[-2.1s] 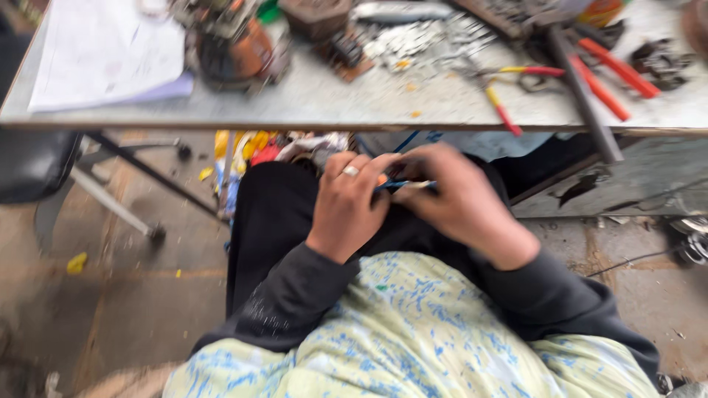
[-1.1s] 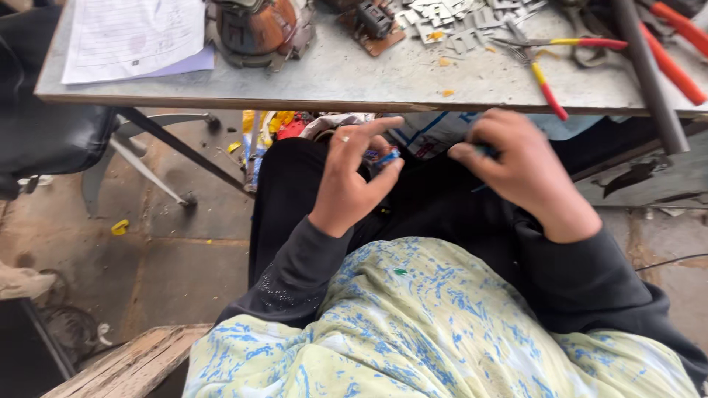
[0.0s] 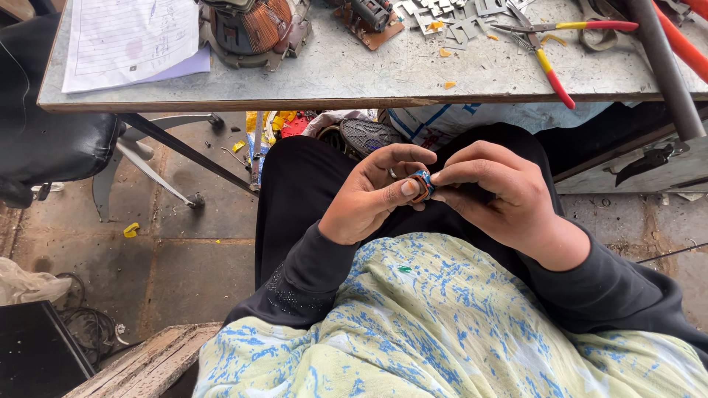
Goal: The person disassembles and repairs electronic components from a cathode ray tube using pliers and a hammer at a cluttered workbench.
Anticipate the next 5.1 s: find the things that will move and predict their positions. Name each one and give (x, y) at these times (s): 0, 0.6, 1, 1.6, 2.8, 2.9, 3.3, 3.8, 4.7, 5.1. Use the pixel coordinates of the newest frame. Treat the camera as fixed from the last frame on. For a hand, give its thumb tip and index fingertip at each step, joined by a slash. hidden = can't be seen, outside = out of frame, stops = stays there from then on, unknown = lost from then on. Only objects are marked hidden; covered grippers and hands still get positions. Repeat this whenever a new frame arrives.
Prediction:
small copper coil wrapped in blue tape: (420, 186) (425, 167) (431, 170) (425, 187) (434, 184) (432, 181) (431, 197) (436, 195) (431, 192) (425, 184)
left hand: (410, 184)/(428, 157) (403, 164)/(426, 143) (413, 181)/(428, 148) (419, 190)/(412, 170) (432, 207)/(446, 197) (429, 205)/(442, 196) (431, 207)/(436, 185) (434, 204)/(452, 171) (433, 207)/(449, 166) (431, 199)/(433, 147)
right hand: (437, 196)/(439, 175) (449, 171)/(445, 151) (454, 174)/(451, 147) (438, 205)/(446, 174) (448, 209)/(455, 190) (441, 219)/(446, 199) (438, 220)/(455, 193) (441, 220)/(448, 205) (440, 201)/(451, 184) (444, 203)/(444, 170)

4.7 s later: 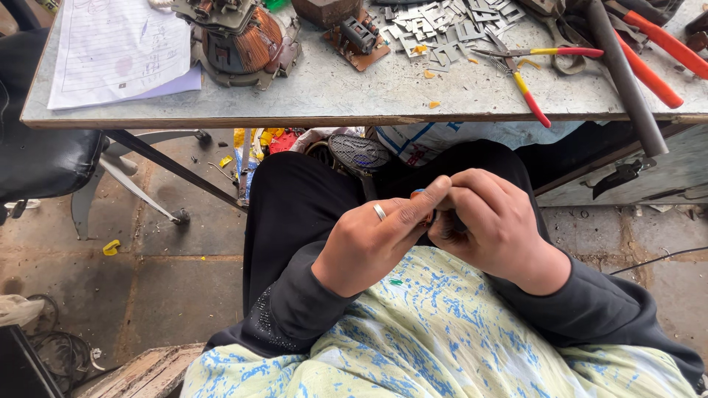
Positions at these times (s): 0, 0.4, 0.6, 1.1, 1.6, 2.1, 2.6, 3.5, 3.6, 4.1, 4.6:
small copper coil wrapped in blue tape: (424, 206) (418, 198) (423, 198) (421, 194) (420, 202) (420, 196) (425, 194) (419, 198) (418, 199) (409, 193) (399, 186)
left hand: (426, 220)/(441, 181) (424, 212)/(426, 163) (423, 210)/(432, 168) (424, 207)/(438, 172) (415, 206)/(440, 166) (423, 207)/(425, 173) (421, 204)/(428, 177) (420, 205)/(426, 184) (422, 208)/(425, 177) (410, 204)/(409, 184) (409, 191)/(399, 177)
right hand: (432, 214)/(442, 198) (437, 216)/(436, 185) (434, 199)/(436, 177) (439, 200)/(441, 182) (453, 205)/(457, 192) (456, 191)/(460, 179) (445, 196)/(439, 186) (441, 200)/(435, 188) (438, 208)/(435, 202) (438, 219)/(433, 210) (440, 183)/(453, 174)

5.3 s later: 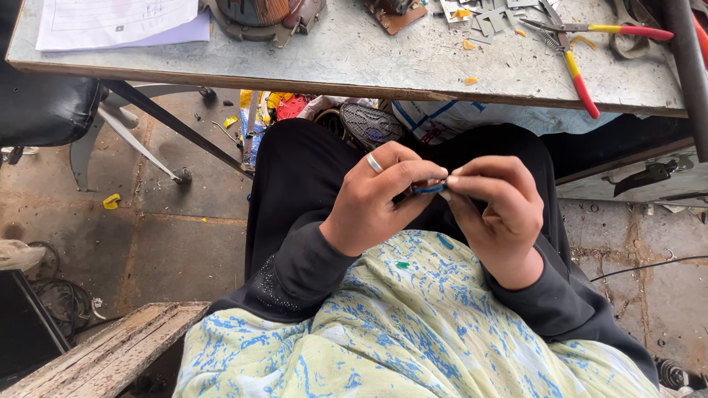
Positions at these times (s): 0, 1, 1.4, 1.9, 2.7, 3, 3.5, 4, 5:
small copper coil wrapped in blue tape: (429, 187) (430, 197) (435, 193) (434, 192) (431, 189) (408, 161) (428, 189) (427, 189) (428, 215)
left hand: (435, 192)/(439, 170) (440, 205)/(438, 189) (438, 197)/(443, 191) (438, 199)/(441, 191) (431, 195)/(442, 188) (412, 159)/(414, 148) (427, 199)/(434, 184) (425, 193)/(431, 182) (426, 225)/(434, 219)
right hand: (444, 190)/(455, 182) (448, 208)/(456, 198) (440, 210)/(453, 188) (441, 208)/(455, 193) (447, 198)/(456, 191) (429, 222)/(436, 215) (456, 188)/(459, 175) (450, 193)/(450, 182) (466, 209)/(465, 197)

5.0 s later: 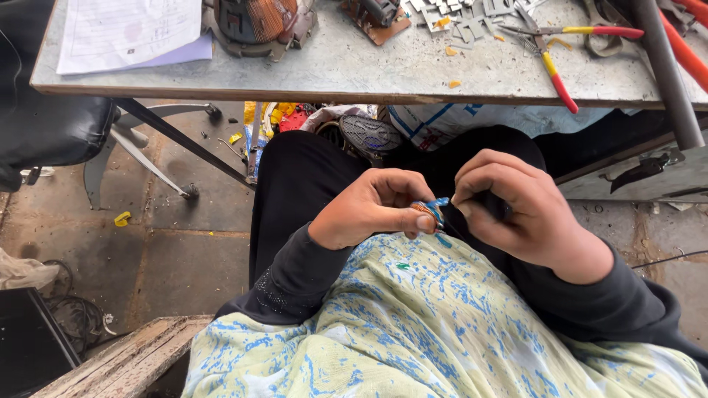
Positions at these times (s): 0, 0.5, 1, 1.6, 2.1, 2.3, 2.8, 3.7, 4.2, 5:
small copper coil wrapped in blue tape: (428, 212) (437, 209) (436, 203) (423, 184) (433, 177) (429, 176) (431, 174) (417, 170) (414, 169) (423, 157)
crinkled strip of blue tape: (440, 202) (451, 195) (463, 187) (630, 196) (474, 225) (462, 202) (484, 174) (463, 198) (454, 205) hidden
left hand: (426, 222)/(434, 216) (428, 214)/(431, 202) (429, 208)/(432, 198) (421, 192)/(415, 180) (425, 191)/(424, 173) (422, 190)/(420, 171) (423, 186)/(420, 170) (415, 180)/(411, 163) (413, 176)/(405, 159) (420, 167)/(424, 160)
right hand: (465, 205)/(463, 193) (464, 208)/(460, 195) (500, 168)/(497, 162) (706, 129)/(683, 123) (452, 187)/(446, 166) (439, 186)/(438, 167) (456, 178)/(462, 168) (487, 186)/(490, 185) (466, 166)/(462, 159) (491, 169)/(499, 150)

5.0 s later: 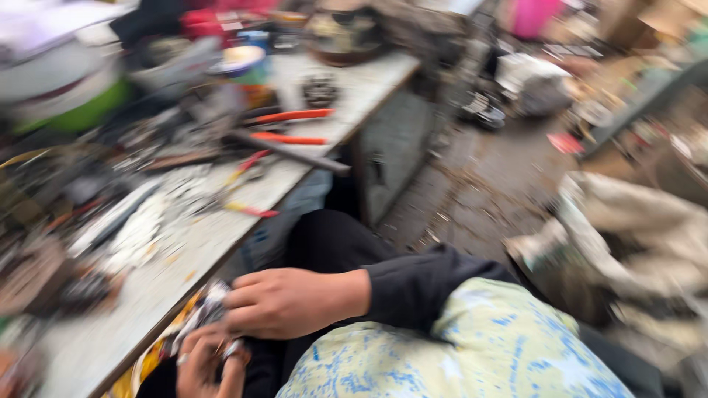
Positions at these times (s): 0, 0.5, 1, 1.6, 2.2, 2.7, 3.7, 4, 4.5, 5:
small copper coil wrapped in blue tape: (230, 347) hidden hidden (214, 353) (186, 395) outside outside outside outside outside
right hand: (243, 336)/(230, 325) (271, 317)/(261, 303) (289, 336)/(254, 324) (241, 344)/(217, 329) (210, 379)/(184, 374) (196, 390)/(187, 390) outside outside outside outside

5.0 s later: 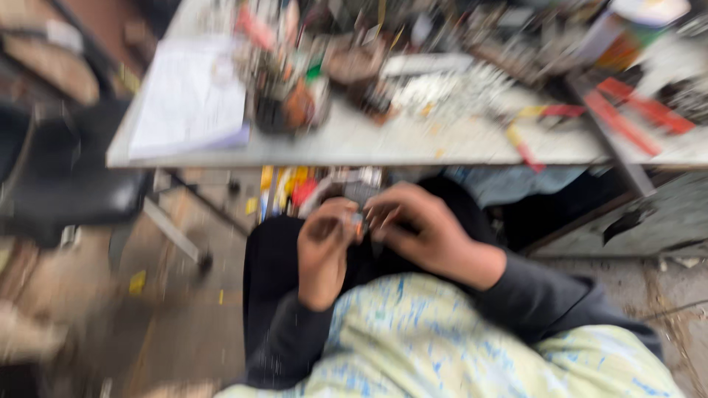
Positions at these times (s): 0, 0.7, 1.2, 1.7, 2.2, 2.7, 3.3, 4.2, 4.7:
small copper coil wrapped in blue tape: (358, 222) (368, 216) (367, 228) (367, 225) (368, 222) (373, 221) (370, 225) (367, 232) (363, 226)
left hand: (349, 226)/(349, 220) (354, 219)/(361, 215) (353, 228)/(361, 212) (339, 226)/(345, 220) (352, 229)/(359, 225) (359, 229)/(367, 225) (364, 230)/(371, 222) (376, 237)/(370, 223) (371, 233)/(361, 217)
right hand: (380, 231)/(372, 206) (379, 233)/(372, 214) (377, 231)/(366, 212) (378, 243)/(370, 217) (380, 244)/(374, 220) (395, 230)/(390, 213) (389, 238)/(384, 219) (383, 237)/(377, 224) (381, 228)/(377, 214)

